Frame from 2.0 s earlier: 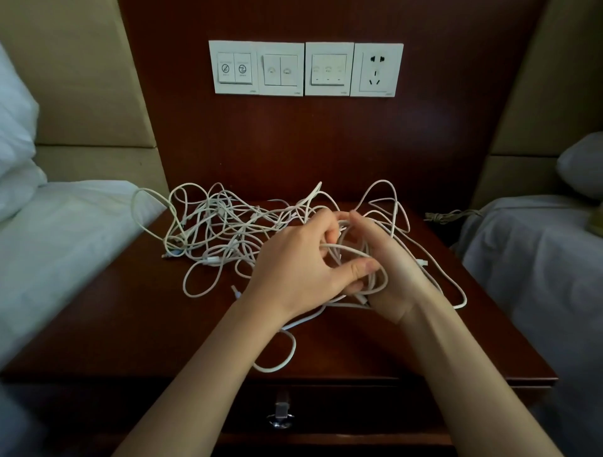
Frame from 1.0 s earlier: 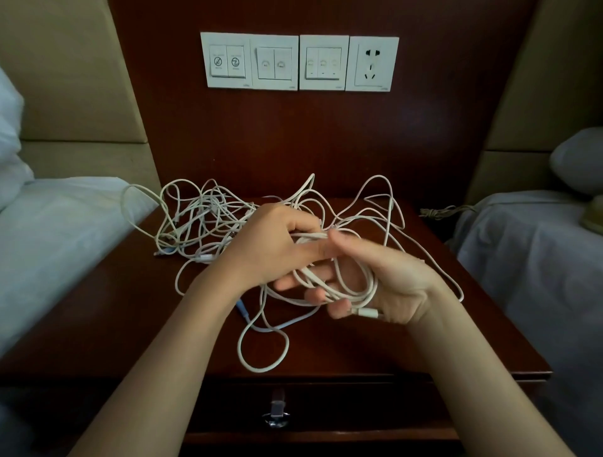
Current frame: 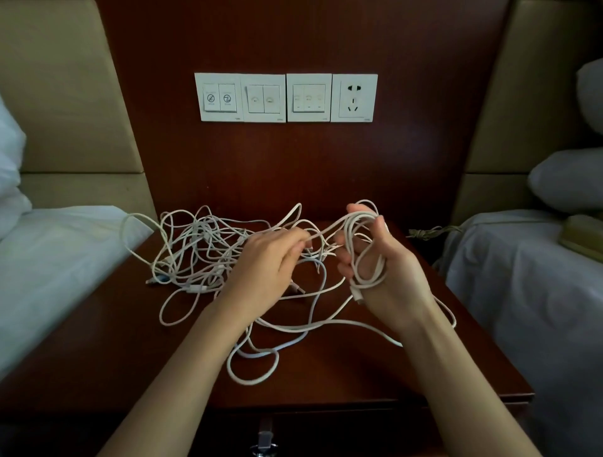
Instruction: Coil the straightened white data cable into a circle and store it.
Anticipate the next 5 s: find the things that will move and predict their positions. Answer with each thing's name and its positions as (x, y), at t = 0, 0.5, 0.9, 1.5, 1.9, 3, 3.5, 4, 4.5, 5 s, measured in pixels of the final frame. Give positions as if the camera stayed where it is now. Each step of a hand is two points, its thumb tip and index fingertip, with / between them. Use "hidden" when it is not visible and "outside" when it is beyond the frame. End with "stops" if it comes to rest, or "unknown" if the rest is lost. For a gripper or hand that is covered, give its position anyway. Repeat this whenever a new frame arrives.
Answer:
white data cable: (362, 249) (361, 252) (351, 216) (350, 194) (354, 160) (262, 124) (304, 93) (363, 80) (363, 120) (354, 67)
tangled bunch of white and blue cables: (203, 253) (203, 253) (205, 243) (221, 239) (212, 242) (203, 230) (209, 231) (212, 199) (209, 230) (223, 242)
left hand: (302, 238)/(310, 244) (318, 252)/(322, 253) (282, 215)/(288, 221) (251, 132)/(248, 150) (206, 142)/(208, 176) (256, 143)/(269, 155) (270, 185)/(266, 201) (252, 152)/(241, 122) (260, 213)/(267, 209) (262, 209)/(263, 221)
right hand: (371, 214)/(341, 210) (374, 218)/(357, 218) (368, 177)/(354, 181) (350, 157)/(340, 158) (348, 128)/(336, 129) (241, 98)/(234, 108) (302, 64)/(292, 72) (363, 46)/(353, 49) (356, 89)/(345, 96) (351, 31)/(338, 38)

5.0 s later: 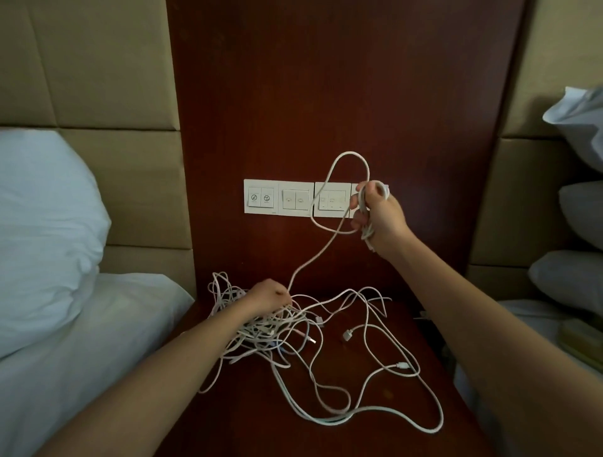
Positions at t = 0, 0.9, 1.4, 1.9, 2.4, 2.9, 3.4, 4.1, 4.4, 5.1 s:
white data cable: (367, 209) (318, 238) (306, 234) (329, 245) (392, 208) (362, 261) (324, 242) (396, 195) (409, 203) (377, 234)
tangled bunch of white and blue cables: (259, 328) (250, 304) (251, 309) (259, 316) (264, 321) (250, 297) (263, 307) (260, 310) (260, 313) (254, 303)
left hand: (290, 296)/(290, 306) (269, 181)/(279, 191) (286, 220)/(298, 228) (302, 261)/(306, 255) (291, 283)/(292, 292) (274, 191)/(280, 191) (313, 199)/(320, 213) (286, 294)/(292, 277) (256, 331)/(268, 291) (265, 208)/(267, 209)
right hand: (365, 184)/(355, 192) (294, 234)/(301, 244) (287, 231)/(291, 234) (321, 223)/(316, 233) (392, 187)/(384, 196) (345, 251)/(346, 263) (295, 237)/(300, 246) (383, 172)/(380, 178) (399, 177)/(395, 184) (358, 217)/(356, 226)

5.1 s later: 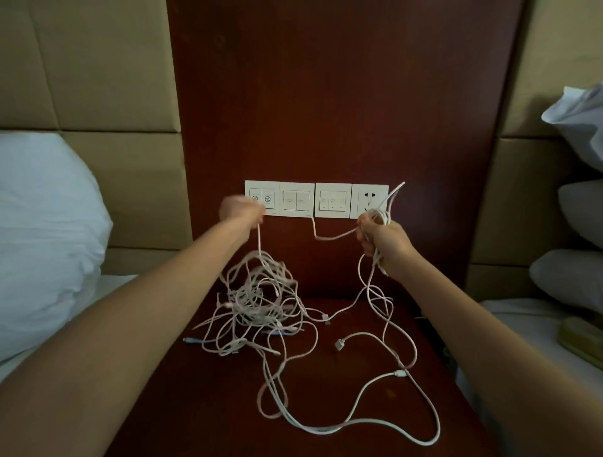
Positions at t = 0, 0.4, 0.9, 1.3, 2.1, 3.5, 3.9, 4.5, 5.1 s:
white data cable: (379, 234) (349, 253) (328, 260) (379, 196) (335, 242) (358, 266) (378, 323) (378, 331) (377, 319)
tangled bunch of white and blue cables: (256, 303) (258, 301) (266, 310) (252, 314) (248, 295) (252, 325) stops
left hand: (267, 208)/(268, 209) (286, 169)/(292, 177) (299, 228)/(299, 219) (280, 303)/(293, 299) (278, 185)/(280, 204) (271, 232)/(266, 251) (370, 280)/(376, 282) (358, 281)/(374, 275) (357, 334)/(350, 316)
right hand: (359, 217)/(357, 226) (324, 251)/(330, 260) (307, 241)/(305, 250) (358, 176)/(357, 182) (310, 242)/(318, 250) (340, 261)/(337, 268) (352, 304)/(348, 312) (343, 316)/(339, 324) (366, 297)/(357, 284)

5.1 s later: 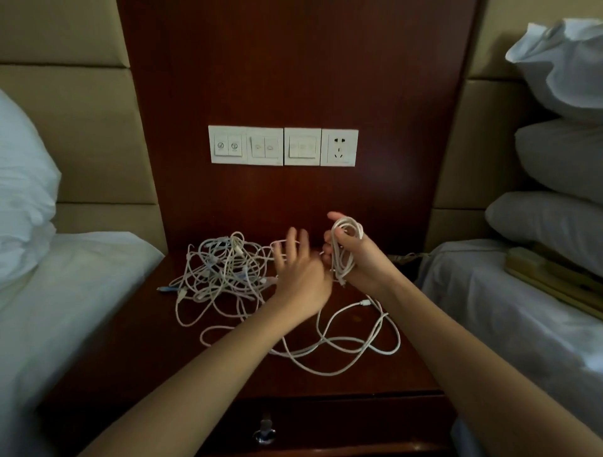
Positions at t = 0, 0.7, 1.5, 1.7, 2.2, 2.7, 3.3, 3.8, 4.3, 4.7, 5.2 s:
white data cable: (344, 249) (387, 273) (339, 304) (334, 303) (331, 303) (343, 294) (379, 270) (410, 269) (391, 282) (356, 306) (339, 303)
left hand: (326, 265)/(320, 252) (332, 287)/(348, 288) (351, 299)/(337, 274) (350, 295)/(333, 269) (345, 287)/(339, 287) (338, 256)/(318, 268) (347, 274)/(348, 291) (339, 289)/(347, 290) (356, 299)/(362, 304) (373, 306)/(347, 288) (354, 284)/(323, 284)
right hand: (333, 229)/(325, 217) (387, 251)/(388, 241) (328, 269)/(316, 278) (342, 257)/(309, 280) (313, 310)/(301, 300) (326, 272)/(316, 286) (401, 247)/(372, 236) (436, 250)/(421, 241) (410, 252)/(388, 255) (350, 258)/(332, 274) (333, 271)/(308, 286)

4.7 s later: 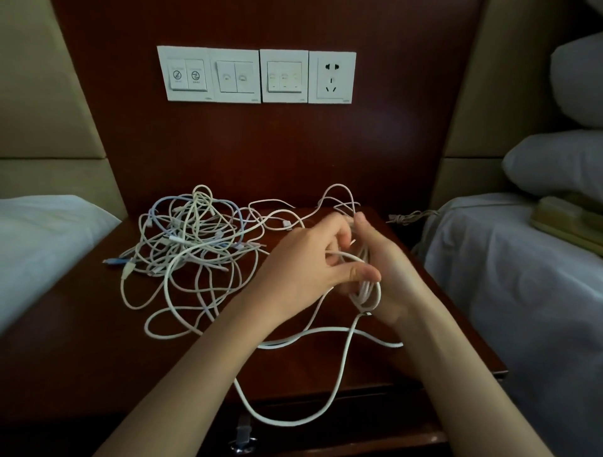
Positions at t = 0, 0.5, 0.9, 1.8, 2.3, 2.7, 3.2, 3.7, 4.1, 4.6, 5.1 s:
white data cable: (363, 275) (339, 272) (329, 272) (368, 233) (382, 229) (408, 227) (393, 241) (355, 259) (339, 276) (343, 267) (368, 235)
left hand: (389, 274)/(350, 251) (360, 246)/(316, 248) (348, 243)/(316, 253) (340, 230)/(343, 206) (343, 226)/(356, 196) (356, 263)/(384, 226) (346, 265)/(353, 270) (366, 275)/(334, 255) (346, 237)/(326, 232) (333, 236)/(330, 231) (314, 233)/(340, 211)
right hand: (352, 213)/(328, 234) (331, 225)/(295, 251) (299, 277)/(284, 279) (384, 194)/(320, 210) (410, 199)/(360, 184) (434, 198)/(400, 182) (370, 228)/(387, 204) (361, 203)/(332, 232) (332, 219)/(296, 265) (322, 238)/(302, 250) (382, 203)/(344, 187)

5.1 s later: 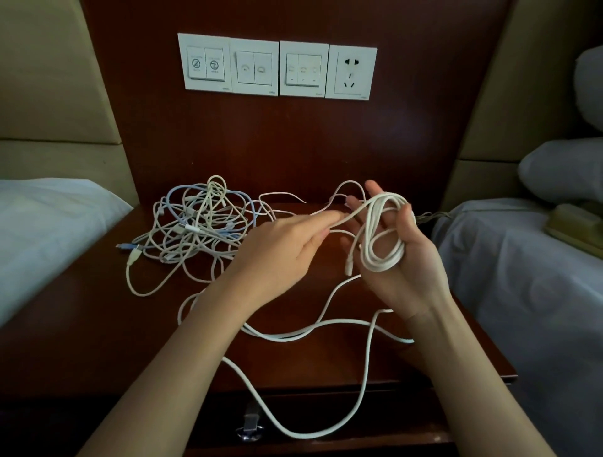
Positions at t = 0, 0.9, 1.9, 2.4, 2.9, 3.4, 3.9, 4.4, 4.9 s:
white data cable: (383, 232) (397, 246) (347, 280) (351, 264) (392, 235) (403, 241) (388, 243) (352, 263) (341, 265)
left hand: (329, 228)/(356, 207) (346, 268)/(363, 274) (331, 262)/(331, 249) (334, 228)/(308, 235) (325, 224)/(339, 196) (351, 279)/(377, 272) (343, 268)/(359, 275) (359, 259)/(330, 245) (333, 232)/(314, 234)
right hand: (399, 201)/(360, 184) (397, 213)/(386, 204) (328, 227)/(306, 271) (329, 228)/(310, 243) (416, 201)/(374, 192) (430, 211)/(393, 204) (411, 197)/(373, 208) (348, 208)/(315, 248) (308, 250)/(297, 266)

